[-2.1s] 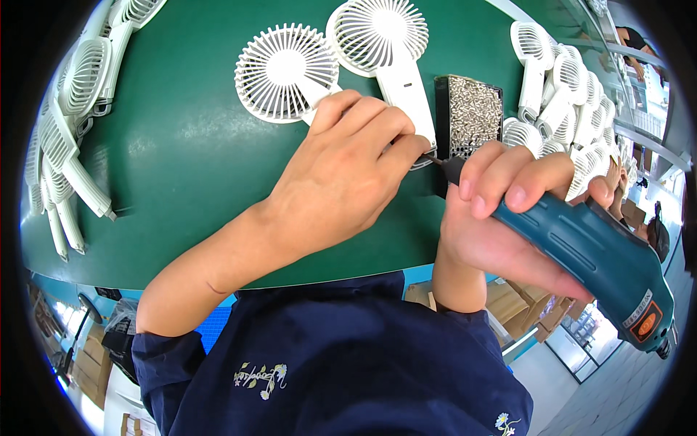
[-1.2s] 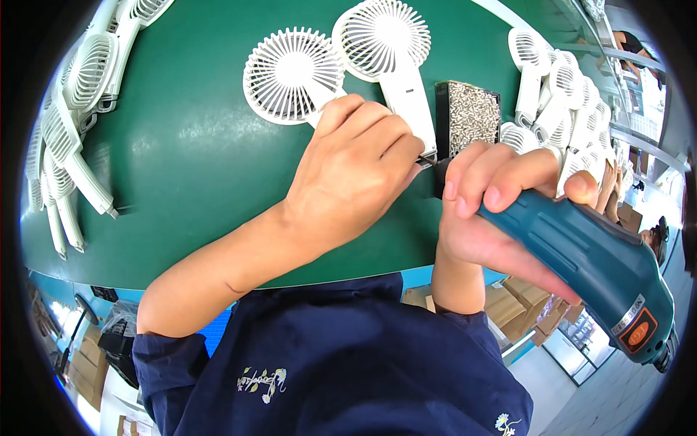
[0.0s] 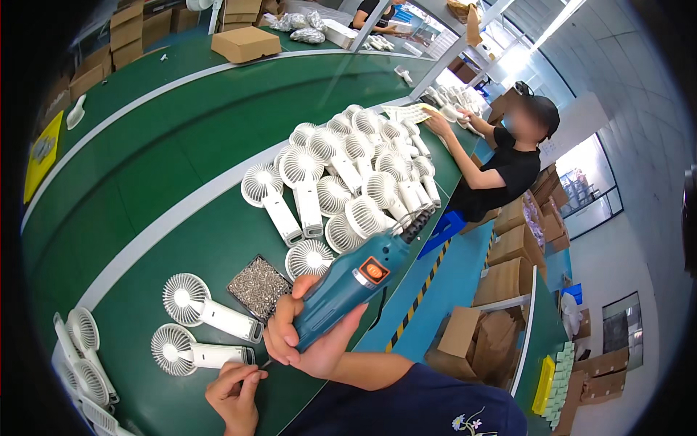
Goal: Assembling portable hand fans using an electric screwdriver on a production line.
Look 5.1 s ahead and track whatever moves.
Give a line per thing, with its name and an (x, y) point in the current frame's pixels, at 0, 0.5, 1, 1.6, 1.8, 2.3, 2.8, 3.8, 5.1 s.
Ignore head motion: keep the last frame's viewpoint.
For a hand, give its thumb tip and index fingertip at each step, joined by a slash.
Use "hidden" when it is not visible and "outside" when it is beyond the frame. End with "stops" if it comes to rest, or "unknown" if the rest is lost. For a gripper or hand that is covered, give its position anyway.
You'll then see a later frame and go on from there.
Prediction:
teal electric screwdriver: (340, 292) (354, 304) (323, 313) (345, 319) (345, 325) (335, 345) (328, 351) (284, 338) (302, 407)
left hand: (251, 372)/(252, 368) (261, 374)/(267, 362) (255, 376)/(265, 367) (265, 373)/(277, 364) (266, 378)/(276, 370) (256, 387)/(269, 384) (253, 377)/(273, 372) (244, 368)/(226, 348) (197, 389)/(226, 352)
right hand: (380, 303)/(296, 290) (381, 302)/(317, 280) (372, 309)/(287, 287) (386, 316)/(314, 296) (374, 320)/(313, 301) (375, 339)/(301, 324) (375, 344)/(299, 324) (334, 358)/(242, 312) (330, 404)/(282, 386)

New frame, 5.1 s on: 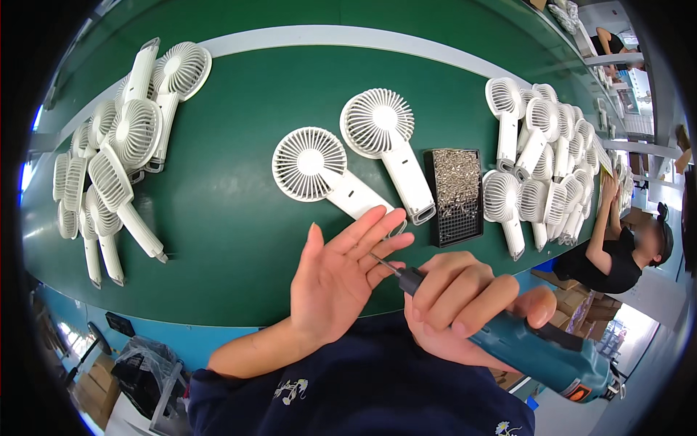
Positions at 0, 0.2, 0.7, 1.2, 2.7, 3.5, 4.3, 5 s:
teal electric screwdriver: (517, 340) (510, 339) (509, 338) (516, 323) (511, 298) (541, 292) (447, 285) (371, 268)
white hand fan: (333, 183) (333, 183) (333, 183) (333, 183) (335, 181) (332, 184) (335, 212) (295, 225)
left hand: (316, 220)/(386, 208) (319, 230)/(387, 210) (323, 237)/(390, 216) (343, 249)/(378, 224) (355, 249)/(377, 211) (358, 251)/(385, 214) (357, 253)/(378, 234) (316, 266)/(336, 239)
right hand: (536, 350)/(549, 312) (534, 367)/(537, 305) (524, 374)/(534, 301) (544, 353)/(544, 289) (530, 336)/(518, 252) (564, 328)/(550, 238) (390, 289)/(409, 266) (366, 296)/(386, 251)

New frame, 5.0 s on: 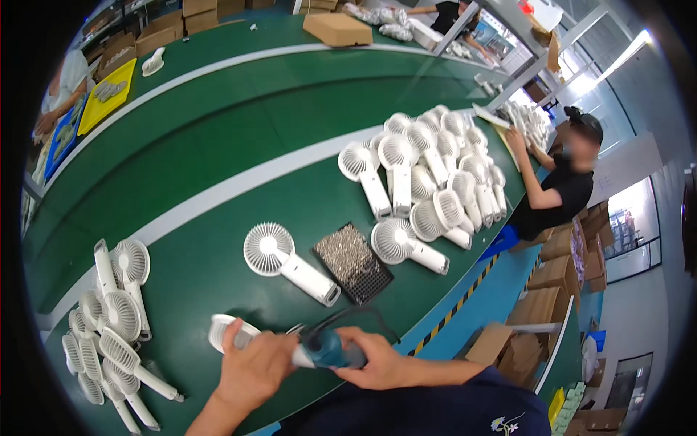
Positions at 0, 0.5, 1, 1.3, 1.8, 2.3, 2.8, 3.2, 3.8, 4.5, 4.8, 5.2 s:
teal electric screwdriver: (329, 349) (402, 320) (462, 292) (553, 242) (527, 210) (535, 239) (399, 289) (381, 266) (351, 316) (389, 373) (396, 389) (390, 387)
white hand fan: (259, 342) (289, 346) (339, 318) (539, 194) (512, 184) hidden hidden hidden hidden hidden hidden hidden
white hand fan: (289, 263) (289, 263) (289, 263) (289, 263) (289, 263) (287, 298) (320, 340) (296, 335) (269, 355) (268, 360) (269, 376) (263, 397)
left hand: (290, 364)/(290, 341) (315, 363)/(316, 344) (328, 365)/(331, 346) (308, 342)/(308, 316) (281, 301)/(300, 267) (289, 313)/(296, 290) (339, 352)/(333, 329) (313, 335)/(307, 326) (297, 355)/(294, 351) (300, 374)/(303, 367) (315, 396)/(302, 375) (324, 407)/(302, 384)
right hand: (338, 370)/(333, 333) (373, 353)/(370, 328) (418, 320)/(426, 288) (545, 231)/(546, 227) (518, 204)/(516, 207) (525, 233)/(521, 232) (378, 328)/(376, 310) (357, 325)/(354, 304) (333, 358)/(331, 336) (338, 388)/(340, 366) (338, 397)/(342, 382) (339, 398)/(339, 381)

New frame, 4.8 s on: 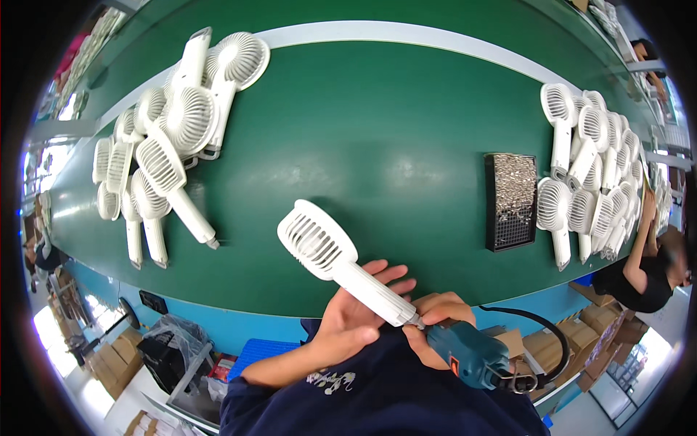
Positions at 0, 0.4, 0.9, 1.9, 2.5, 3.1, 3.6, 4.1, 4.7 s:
teal electric screwdriver: (468, 353) (464, 347) (460, 299) (518, 342) (504, 332) (551, 333) (464, 278) (465, 284) (456, 287)
white hand fan: (343, 267) (323, 292) (328, 273) (341, 243) (342, 244) (338, 247) (337, 246) (322, 234) (339, 240)
left hand: (383, 317)/(378, 282) (387, 336)/(381, 299) (382, 315)/(377, 276) (396, 252)/(389, 228) (401, 256)/(391, 230) (400, 265)/(393, 235) (370, 278)/(378, 244) (332, 226)/(352, 248) (360, 240)/(370, 259)
right hand: (399, 326)/(421, 315) (400, 328)/(419, 312) (395, 320)/(405, 298) (531, 410)/(568, 347) (516, 408)/(541, 342) (522, 381)/(560, 313) (398, 300)/(418, 264) (396, 302)/(410, 281) (386, 301)/(403, 274)

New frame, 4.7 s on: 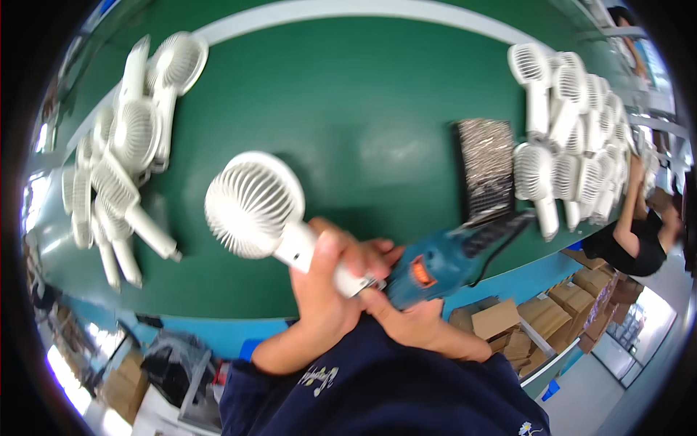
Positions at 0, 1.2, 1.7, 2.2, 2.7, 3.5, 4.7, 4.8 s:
teal electric screwdriver: (433, 270) (394, 244) (440, 268) (505, 321) (558, 338) (632, 276) (588, 282) (550, 292)
white hand fan: (292, 238) (286, 206) (305, 215) (408, 199) (602, 204) (653, 209) hidden hidden
left hand: (315, 235)/(332, 253) (313, 195)/(321, 225) (354, 218)/(367, 240) (401, 281)/(405, 204) (434, 265)/(434, 235) (400, 232)/(409, 219) (418, 130)/(414, 136) (379, 49)/(372, 45)
right hand: (359, 293)/(374, 262) (356, 273)/(363, 236) (374, 284)/(393, 247) (448, 289)/(485, 277) (564, 278)/(583, 301) (635, 252)/(635, 254) (580, 270)/(586, 251) (498, 291)/(514, 268)

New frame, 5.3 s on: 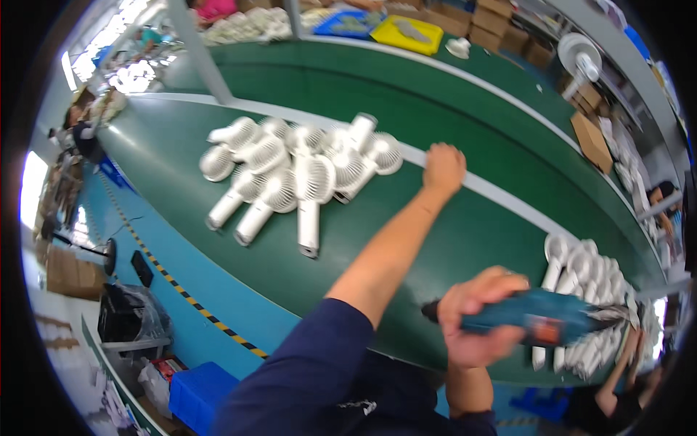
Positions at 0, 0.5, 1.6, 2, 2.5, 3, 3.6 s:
teal electric screwdriver: (523, 316) (488, 300) (495, 318) (488, 327) (494, 311) (520, 322) (503, 332)
white hand fan: (311, 201) (311, 201) (311, 201) (311, 201) (311, 201) (311, 201) (322, 212)
left hand: (466, 157)/(458, 161) (461, 152)/(455, 163) (464, 157)/(458, 168) (464, 156)/(458, 166) (464, 158)/(457, 167) (462, 165)/(456, 167) (331, 254)/(315, 227)
right hand: (507, 338)/(489, 296) (532, 318)/(497, 284) (522, 357)/(501, 306) (514, 362)/(489, 312) (523, 341)/(496, 297) (554, 339)/(533, 307) (515, 337)/(484, 326)

